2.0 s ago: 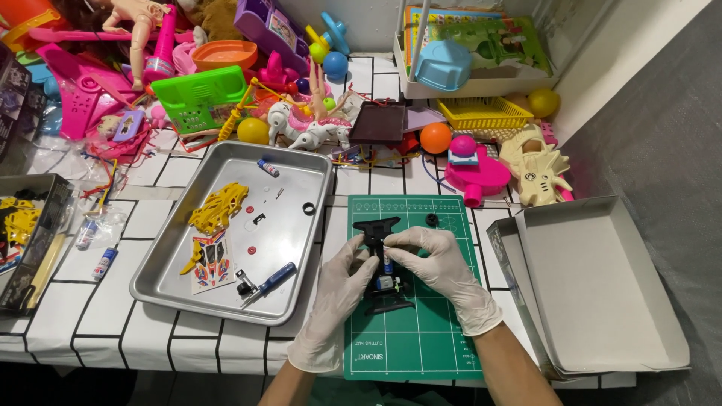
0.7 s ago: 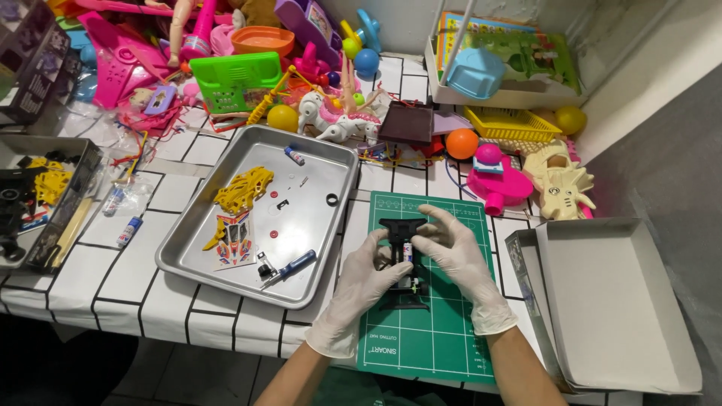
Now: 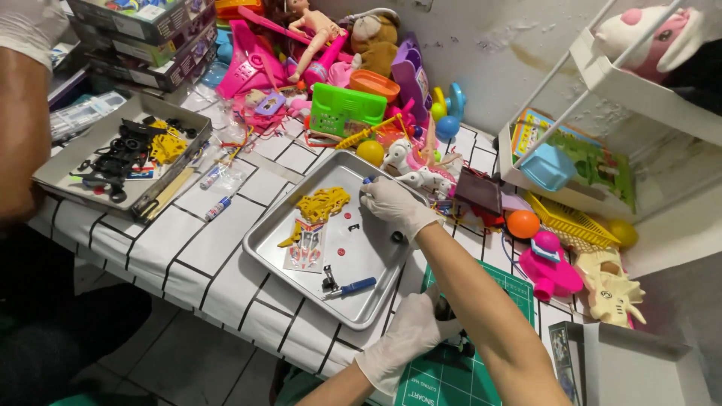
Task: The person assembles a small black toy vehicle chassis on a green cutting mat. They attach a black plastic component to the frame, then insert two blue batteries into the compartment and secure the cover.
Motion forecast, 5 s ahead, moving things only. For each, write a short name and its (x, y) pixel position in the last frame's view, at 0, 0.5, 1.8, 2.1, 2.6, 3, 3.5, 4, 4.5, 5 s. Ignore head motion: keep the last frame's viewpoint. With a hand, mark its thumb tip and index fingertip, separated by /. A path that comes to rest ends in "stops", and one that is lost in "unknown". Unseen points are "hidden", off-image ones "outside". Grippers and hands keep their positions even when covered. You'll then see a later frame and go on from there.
black toy car chassis: (449, 321) (456, 316) (463, 319) stops
blue and white battery: (368, 182) (454, 228) (501, 305) (505, 303) (503, 301) (497, 302) (483, 308) (471, 307) (466, 306) (465, 305)
left hand: (461, 326)/(453, 314) (465, 317)/(449, 279) (448, 310)/(456, 289) (442, 309)/(461, 288) (436, 309)/(460, 285) (443, 309)/(453, 290) (452, 305)/(455, 287) stops
right hand: (364, 197)/(364, 197) (459, 239)/(455, 229) (506, 302)/(514, 291) (512, 301)/(521, 291) (512, 302)/(517, 291) (501, 313)/(502, 301) (485, 326)/(484, 316) (470, 326)/(467, 319) (467, 321)/(463, 318) (465, 318)/(461, 314)

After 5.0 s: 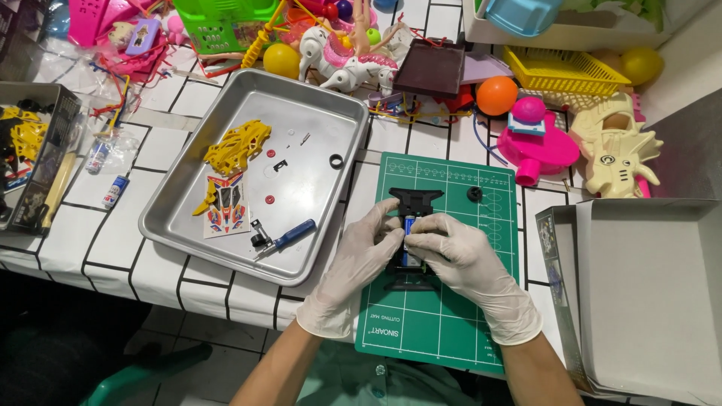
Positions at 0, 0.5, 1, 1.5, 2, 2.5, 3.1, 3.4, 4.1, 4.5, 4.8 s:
left hand: (397, 232)/(403, 206) (397, 233)/(403, 207) (419, 248)/(407, 208) (427, 250)/(416, 220) stops
right hand: (411, 242)/(404, 240) (413, 244)/(405, 245) (471, 203)/(468, 178) (421, 221)/(429, 191) (424, 221)/(427, 202) (420, 219)/(421, 202) (418, 222)/(425, 210) stops

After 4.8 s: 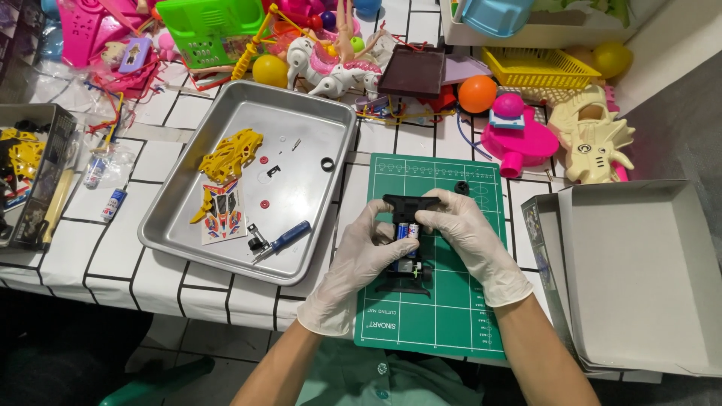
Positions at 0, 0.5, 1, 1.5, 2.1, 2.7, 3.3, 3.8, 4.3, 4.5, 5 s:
black toy car chassis: (407, 245) (404, 238) (394, 241) (390, 239) (393, 239) (390, 239) (391, 238) (391, 237) (396, 237) stops
blue and white battery: (403, 233) (398, 226) (392, 226) (387, 226) (390, 224) (387, 224) (388, 224) (389, 223) (394, 223) stops
blue and white battery: (413, 235) (408, 227) (402, 224) (397, 223) (400, 223) (397, 221) (399, 220) (399, 221) (404, 220) stops
small blue and silver motor: (404, 266) (403, 259) (395, 260) (397, 259) (399, 259) hidden hidden (397, 259) (403, 257) (401, 259) (449, 243)
left hand: (421, 247)/(404, 216) (417, 237)/(400, 212) (404, 228)/(396, 212) (399, 229)/(391, 215) (401, 228)/(391, 214) (400, 227)/(392, 216) (399, 226)/(392, 216) (399, 227)/(392, 212) (407, 230)/(390, 210) stops
right hand: (411, 218)/(415, 210) (408, 211)/(411, 193) (399, 284)/(402, 250) (403, 271)/(396, 251) (403, 269)/(398, 247) (403, 264)/(396, 248) (408, 265)/(399, 248) (403, 266)/(402, 243) (410, 256)/(409, 249) (407, 257)/(403, 252) (453, 255)/(446, 240)

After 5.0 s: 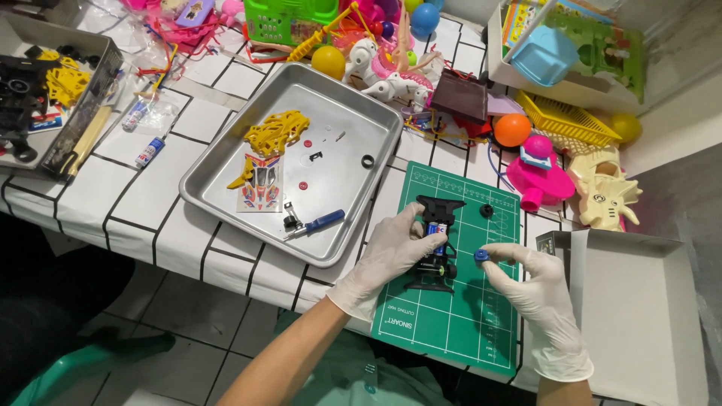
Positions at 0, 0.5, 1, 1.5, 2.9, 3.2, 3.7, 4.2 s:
small blue and silver motor: (482, 256) (462, 264) (473, 265) (470, 263) (456, 245) stops
left hand: (445, 240)/(428, 218) (452, 238)/(434, 220) (449, 237)/(433, 219) (448, 239)/(413, 183) (452, 250)/(454, 234) (451, 249)/(455, 235) (452, 249)/(455, 235) (448, 254)/(453, 235)
right hand: (483, 268)/(480, 253) (464, 269)/(464, 247) (471, 269)/(473, 259) (465, 266)/(472, 261) (458, 249)/(456, 246) stops

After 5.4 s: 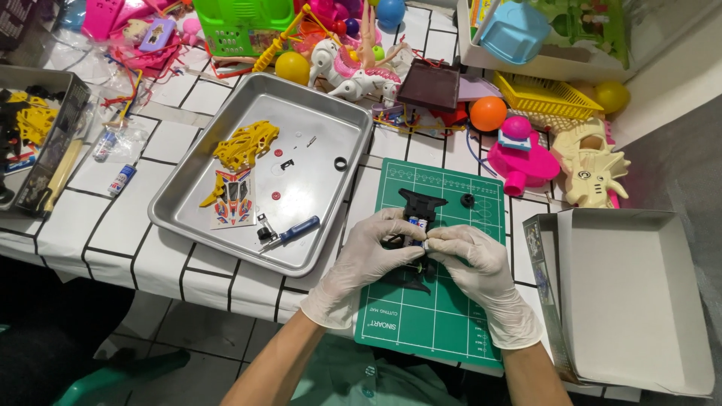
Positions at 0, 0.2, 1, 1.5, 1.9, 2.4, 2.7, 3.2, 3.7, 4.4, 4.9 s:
small blue and silver motor: (425, 245) (426, 245) (429, 245) (427, 256) (426, 253) (407, 265) (403, 264) (402, 264) (400, 264) hidden hidden
left hand: (422, 252)/(422, 232) (422, 252)/(422, 234) (408, 241)/(407, 214) (408, 238)/(393, 206) (416, 240)/(398, 206) (418, 239)/(396, 212) (418, 239)/(399, 213) (415, 240)/(398, 215) (414, 239)/(398, 218) stops
right hand: (428, 247)/(429, 243) (429, 247)/(426, 244) (435, 250)/(432, 239) (426, 263)/(425, 246) (426, 260)/(423, 246) (411, 271)/(403, 257) (408, 270)/(400, 256) (407, 270)/(398, 256) (406, 268)/(400, 261) (400, 269)/(398, 263) (404, 264)/(400, 265)

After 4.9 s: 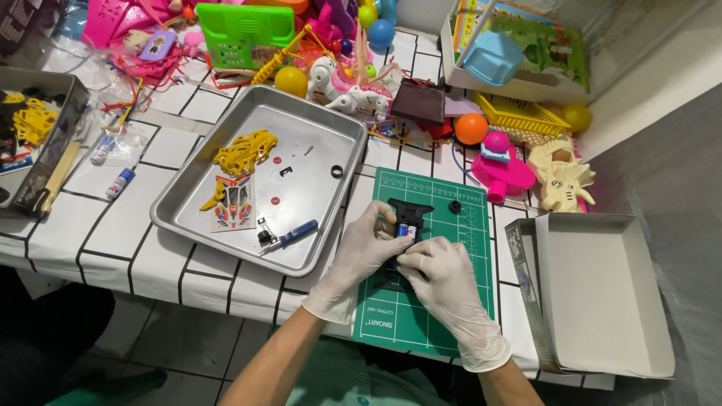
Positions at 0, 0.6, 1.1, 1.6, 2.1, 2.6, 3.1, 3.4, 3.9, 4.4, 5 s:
black toy car chassis: (404, 245) (404, 245) (402, 242) (405, 241) (417, 237) (417, 237) (407, 236) (407, 235) (407, 232) (413, 239) (412, 242)
left hand: (414, 241)/(394, 225) (416, 240)/(393, 222) (415, 236)/(387, 218) (419, 238)/(393, 212) (422, 248)/(416, 224) (424, 249)/(416, 224) (421, 245)/(409, 230) (422, 242)/(409, 227) (421, 238)/(407, 222) (430, 245)/(421, 230) (429, 245)/(421, 238)
right hand: (401, 266)/(397, 266) (431, 248)/(436, 223) (398, 272)/(421, 212) (400, 270)/(416, 211) (410, 259)/(418, 210) (407, 257)/(419, 211) (405, 259)/(413, 215) (430, 245)/(432, 214) (434, 225)/(437, 194) (424, 217)/(423, 203) (419, 222)/(423, 212)

